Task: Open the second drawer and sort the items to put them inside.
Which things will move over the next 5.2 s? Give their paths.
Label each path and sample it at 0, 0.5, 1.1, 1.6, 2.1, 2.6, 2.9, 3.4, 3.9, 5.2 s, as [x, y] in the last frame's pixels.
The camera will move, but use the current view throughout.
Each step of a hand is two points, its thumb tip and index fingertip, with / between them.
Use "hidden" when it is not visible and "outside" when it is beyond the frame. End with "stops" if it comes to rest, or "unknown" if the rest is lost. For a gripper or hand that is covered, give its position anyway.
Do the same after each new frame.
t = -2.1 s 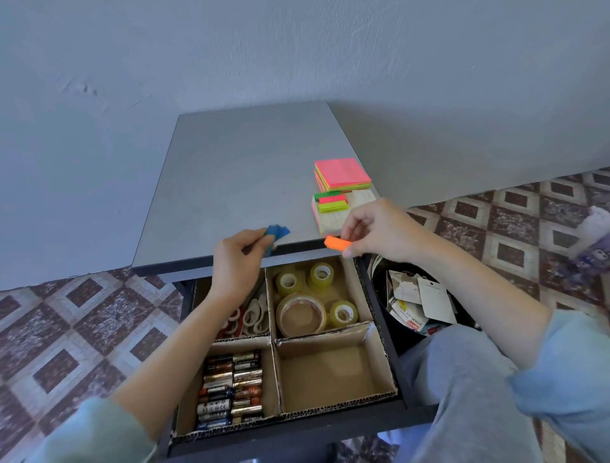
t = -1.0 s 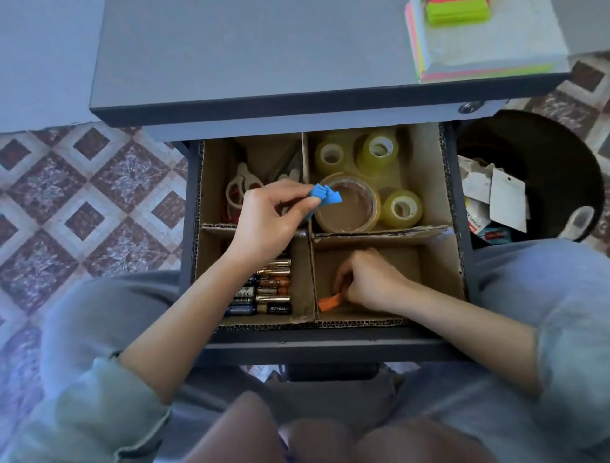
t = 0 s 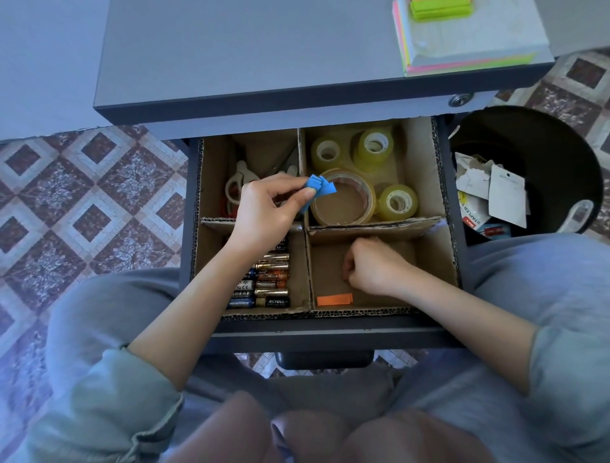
blue sticky flag pad: [319, 186] [320, 187] [320, 187] [320, 187] [320, 187] [322, 190] [369, 259] [352, 285] [345, 288] [336, 290]
left hand: [309, 188]/[312, 171] [308, 187]/[312, 173] [308, 187]/[312, 171] [311, 188]/[312, 171] [310, 186]/[312, 170] [311, 189]/[319, 173] [362, 248]/[368, 237] [348, 275]/[347, 267] [338, 268]/[341, 263] [333, 266]/[339, 269]
right hand: [345, 274]/[342, 270] [357, 280]/[353, 293] [351, 280]/[348, 290] [330, 290]/[317, 286] [335, 282]/[319, 288] [357, 276]/[348, 285] [385, 184]/[378, 185] [375, 196]/[364, 198] [374, 198]/[364, 200] [372, 201]/[363, 203]

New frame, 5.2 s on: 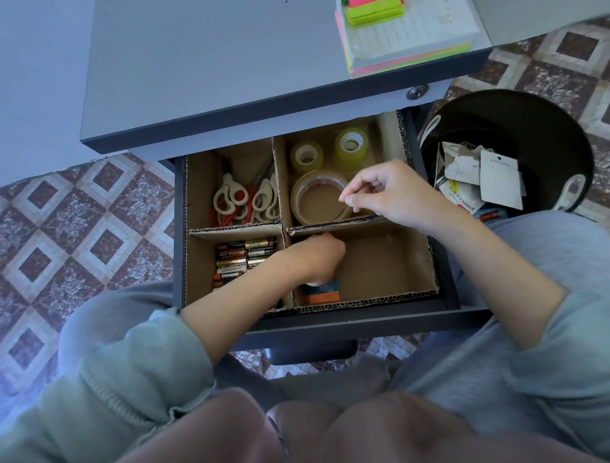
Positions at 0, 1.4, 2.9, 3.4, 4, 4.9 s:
left hand: [321, 265]/[328, 267] [330, 272]/[342, 293] [326, 271]/[343, 290] [334, 248]/[350, 261] [260, 83]/[242, 40] [264, 72]/[243, 25]
right hand: [346, 197]/[338, 201] [344, 198]/[338, 201] [345, 196]/[337, 200] [340, 193]/[335, 196] [405, 36]/[403, 43] [374, 17]/[372, 9]

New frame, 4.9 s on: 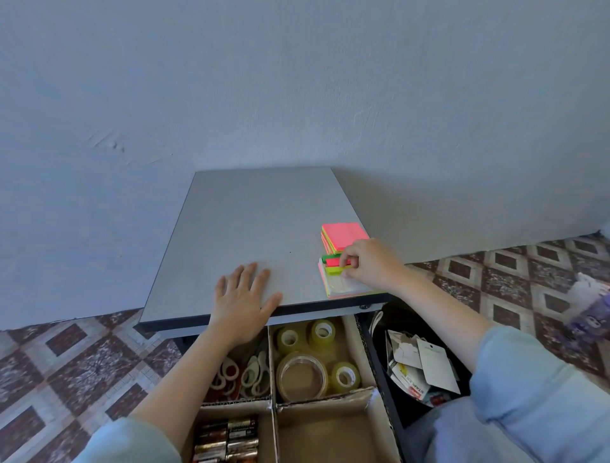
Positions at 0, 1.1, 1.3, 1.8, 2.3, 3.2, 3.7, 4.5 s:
yellow sticky flag pad: [335, 270] [340, 277] [345, 279] [346, 280] [347, 276] [345, 282] [341, 279] [368, 259]
left hand: [277, 289]/[266, 262] [277, 289]/[266, 263] [278, 288]/[266, 262] [277, 289]/[266, 262] [278, 289]/[267, 262] [277, 289]/[267, 262] [279, 291]/[267, 264] [329, 257]/[329, 248]
right hand: [339, 270]/[338, 266] [345, 282]/[340, 273] [346, 281]/[342, 275] [347, 283]/[347, 275] [349, 273]/[345, 266] [346, 290]/[344, 278] [345, 284]/[340, 277] [366, 260]/[359, 252]

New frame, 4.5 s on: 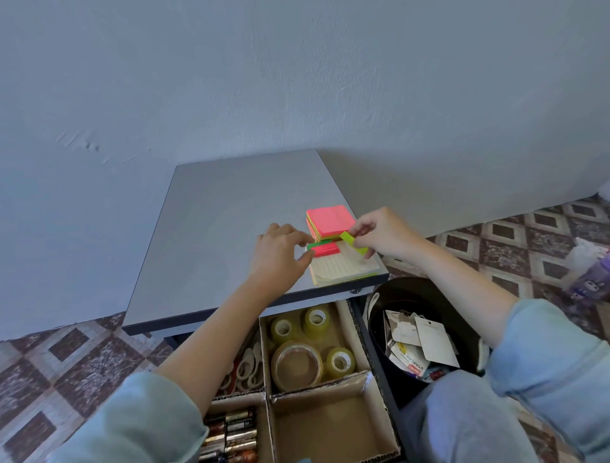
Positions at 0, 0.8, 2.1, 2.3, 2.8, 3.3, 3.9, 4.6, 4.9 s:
yellow sticky flag pad: [354, 242] [353, 247] [353, 247] [353, 247] [357, 245] [328, 389] [302, 438] [296, 458] [295, 458]
pink sticky flag pad: [326, 250] [327, 251] [334, 258] [333, 258] [331, 258] [291, 368] [284, 367] [286, 373] [285, 373]
left hand: [312, 244]/[313, 234] [322, 247]/[323, 240] [336, 258]/[330, 247] [337, 257]/[330, 248] [333, 256]/[335, 251] [289, 378]/[295, 367] [279, 372]/[286, 362] stops
right hand: [352, 244]/[345, 236] [353, 249]/[348, 244] [355, 247]/[352, 242] [355, 247]/[351, 242] [363, 251]/[358, 242] [334, 398]/[324, 390] [310, 424]/[299, 426] [300, 448]/[289, 439] [302, 445]/[285, 443]

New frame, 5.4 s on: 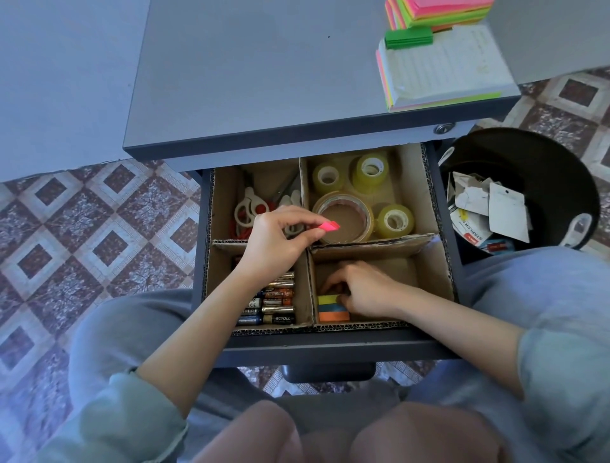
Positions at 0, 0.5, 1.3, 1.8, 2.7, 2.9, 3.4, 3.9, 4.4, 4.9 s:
pink sticky flag pad: [329, 226] [329, 226] [328, 225] [335, 258] hidden hidden [345, 290] stops
left hand: [323, 229]/[332, 218] [326, 229]/[335, 218] [323, 229]/[332, 217] [334, 256]/[343, 250] [336, 262]/[340, 265] [341, 265]/[341, 270] [336, 274]/[336, 276] [345, 281]/[341, 273] [352, 283]/[367, 285] [341, 300]/[345, 279]
right hand: [340, 296]/[319, 288] [358, 286]/[348, 294] [341, 283]/[338, 286] [382, 222]/[374, 222] [379, 209]/[373, 213] stops

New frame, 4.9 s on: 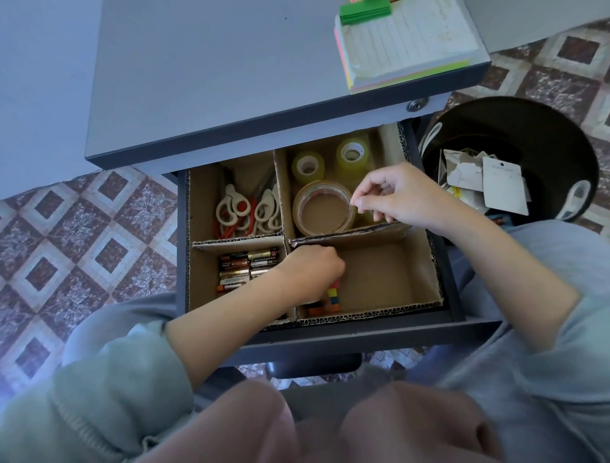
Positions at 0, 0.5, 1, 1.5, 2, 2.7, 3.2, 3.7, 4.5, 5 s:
pink sticky flag pad: [335, 284] hidden hidden hidden hidden [318, 285] stops
green sticky flag pad: [365, 11] [365, 11] [365, 11] [365, 11] [365, 11] [365, 11] [365, 11] [365, 11] [351, 16] outside
left hand: [329, 291]/[333, 270] [328, 284]/[334, 265] [330, 263]/[341, 267] [328, 266]/[350, 268] [328, 281]/[346, 288] [331, 251]/[331, 257] [276, 85]/[264, 44] [276, 77]/[264, 34] stops
right hand: [354, 199]/[349, 204] [354, 199]/[348, 204] [354, 198]/[350, 204] [355, 198]/[350, 205] [354, 198]/[351, 205] [364, 185]/[359, 192] [386, 95]/[380, 109] outside outside/[364, 7] outside

